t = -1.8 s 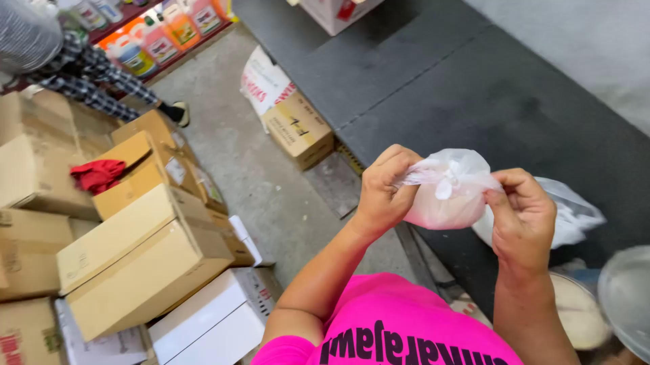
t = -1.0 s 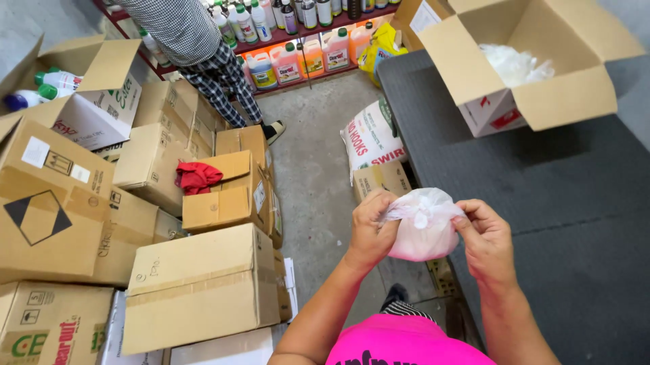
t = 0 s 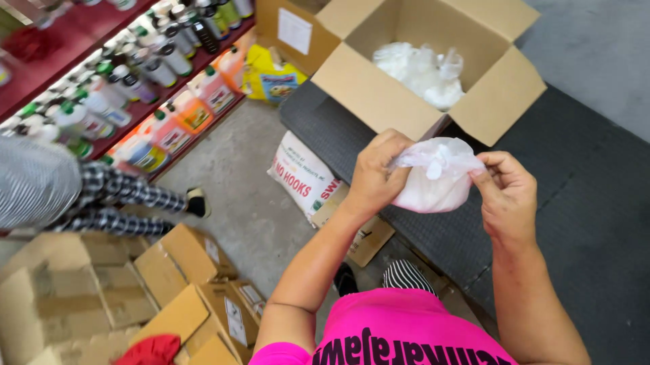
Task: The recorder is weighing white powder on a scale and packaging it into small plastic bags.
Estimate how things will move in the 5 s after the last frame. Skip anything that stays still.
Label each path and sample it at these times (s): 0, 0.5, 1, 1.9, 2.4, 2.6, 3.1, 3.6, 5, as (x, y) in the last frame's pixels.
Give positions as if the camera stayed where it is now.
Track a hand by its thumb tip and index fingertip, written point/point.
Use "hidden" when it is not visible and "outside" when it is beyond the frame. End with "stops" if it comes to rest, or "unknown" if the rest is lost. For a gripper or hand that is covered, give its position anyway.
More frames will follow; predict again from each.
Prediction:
knotted plastic bag of white powder: (435, 176) (454, 84) (378, 62) (420, 44) (420, 44) (420, 44) hidden hidden hidden
left hand: (407, 161)/(414, 150) (434, 57)/(442, 44) (359, 38)/(366, 32) (398, 94)/(404, 66) (499, 242)/(521, 235) (557, 321)/(584, 321) outside outside (533, 344)/(541, 335)
right hand: (473, 168)/(475, 161) (489, 84)/(491, 80) (389, 67)/(391, 63) (412, 117)/(422, 99) (487, 254)/(513, 246) (538, 326)/(575, 328) outside outside outside

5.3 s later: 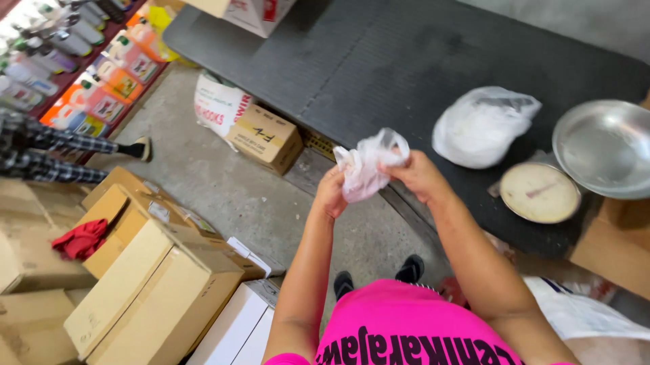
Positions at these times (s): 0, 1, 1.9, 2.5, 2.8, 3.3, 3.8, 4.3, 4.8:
thin translucent plastic bag: (368, 165) (316, 174) (457, 124) (626, 149) (627, 162) (607, 144) (612, 131) (588, 149) outside
left hand: (351, 168)/(359, 159) (299, 175)/(302, 171) (418, 101)/(428, 96) (581, 99)/(590, 99) (603, 119)/(617, 113) (554, 111)/(602, 90) (572, 131)/(582, 133) (541, 157)/(591, 127) (628, 152)/outside
right hand: (380, 167)/(377, 159) (329, 186)/(338, 175) (488, 148)/(484, 145) outside outside (642, 169)/outside (587, 141)/(597, 133) (549, 171)/(575, 167) (580, 162)/(613, 151)

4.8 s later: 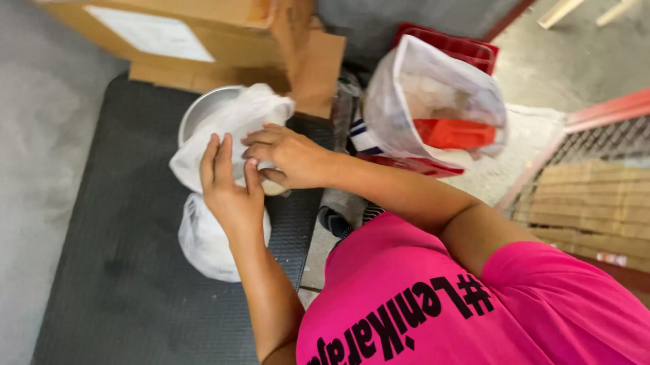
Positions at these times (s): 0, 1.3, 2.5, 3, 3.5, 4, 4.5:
thin translucent plastic bag: (232, 132) (226, 130) (226, 130) (226, 130) (226, 130) (226, 130) (208, 151)
red plastic scoop: (453, 134) (437, 134) (407, 125) (423, 125) (477, 97) (363, 114) (221, 144)
left hand: (250, 159)/(227, 136) (410, 144)/(417, 131) (413, 142)/(419, 136) (419, 140)/(423, 134) (429, 104)/(431, 75) (266, 170)/(247, 159) (204, 182)/(169, 171)
right hand: (264, 179)/(248, 158) (454, 144)/(455, 123) (418, 137)/(421, 129) (433, 140)/(436, 124) (499, 119)/(509, 100) (397, 117)/(405, 98) (246, 138)/(236, 116)

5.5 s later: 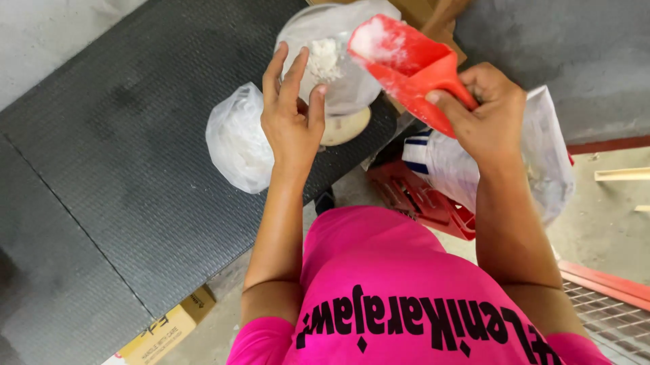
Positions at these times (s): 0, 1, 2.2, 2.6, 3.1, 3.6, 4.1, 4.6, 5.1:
red plastic scoop: (411, 69) (517, 205) (524, 168) (502, 162) (504, 160) (502, 163) (503, 182) (476, 175) (539, 174)
left hand: (320, 87)/(303, 50) (544, 164)/(569, 148) (538, 124)/(563, 99) (489, 165)/(504, 136) (465, 173)/(489, 143) (467, 180)/(488, 151) (471, 183)/(494, 157) (468, 182)/(489, 153) (490, 193)/(503, 164)
right hand: (431, 95)/(452, 97) (516, 216)/(531, 217) (522, 187)/(523, 181) (501, 179)/(501, 175) (508, 176)/(510, 172) (500, 188)/(502, 181) (510, 202)/(508, 197) (481, 193)/(492, 187) (548, 196)/(560, 193)

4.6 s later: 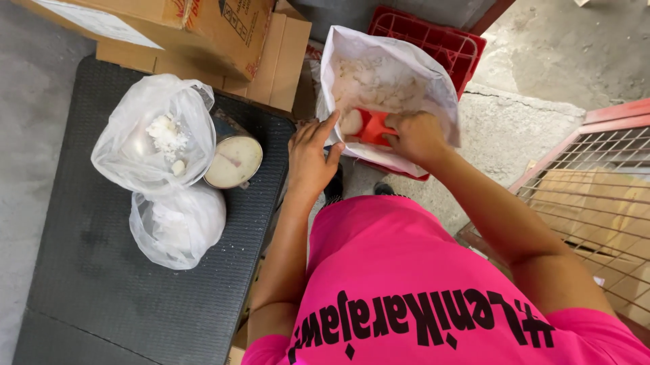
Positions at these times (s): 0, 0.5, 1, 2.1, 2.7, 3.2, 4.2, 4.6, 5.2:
thin translucent plastic bag: (154, 135) (154, 135) (154, 135) (153, 135) (162, 124) stops
red plastic scoop: (370, 127) (409, 97) (389, 69) (193, 70) (212, 109) (338, 64) (395, 108) (382, 111) (392, 101)
left hand: (342, 146)/(336, 113) (356, 148)/(343, 120) (301, 150)/(275, 127) (200, 165)/(168, 153) (178, 178)/(137, 172) (241, 146)/(197, 128) (367, 148)/(348, 120) (368, 147)/(349, 121) (370, 139)/(350, 111)
right hand: (385, 140)/(391, 128) (429, 111)/(441, 101) (418, 75)/(433, 68) (184, 111)/(189, 111) (232, 109)/(242, 99) (372, 69)/(383, 69) (406, 117)/(414, 107) (395, 122)/(399, 108) (414, 108)/(424, 99)

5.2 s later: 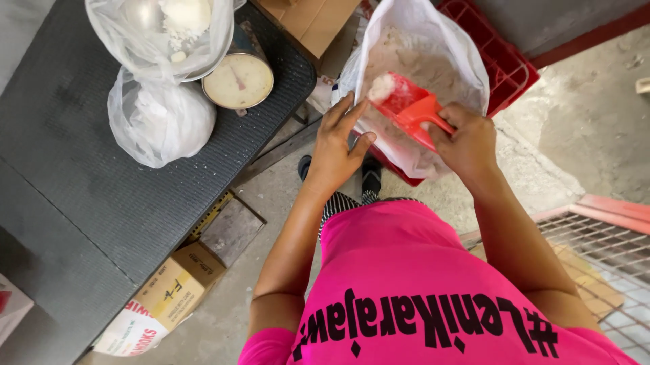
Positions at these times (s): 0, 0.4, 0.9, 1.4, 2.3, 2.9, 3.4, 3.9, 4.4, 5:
thin translucent plastic bag: (162, 32) (162, 32) (162, 32) (163, 46) (164, 21) stops
red plastic scoop: (408, 108) (437, 79) (288, 58) (152, 54) (250, 38) (388, 64) (410, 104) (392, 87) (378, 112) (374, 105)
left hand: (371, 136)/(364, 100) (308, 114)/(282, 80) (201, 112)/(152, 90) (175, 97)/(148, 81) (158, 99)/(105, 78) (308, 110)/(287, 77) (358, 128)/(348, 95) (359, 132)/(345, 100) (361, 133)/(348, 100) (361, 132)/(352, 99)
right hand: (425, 125)/(439, 120) (468, 106)/(479, 106) (323, 64)/(340, 59) (172, 54)/(167, 42) (277, 48)/(287, 49) (414, 87)/(424, 90) (423, 126)/(436, 122) (396, 107)/(405, 102) (387, 127)/(396, 116) (382, 125)/(388, 115)

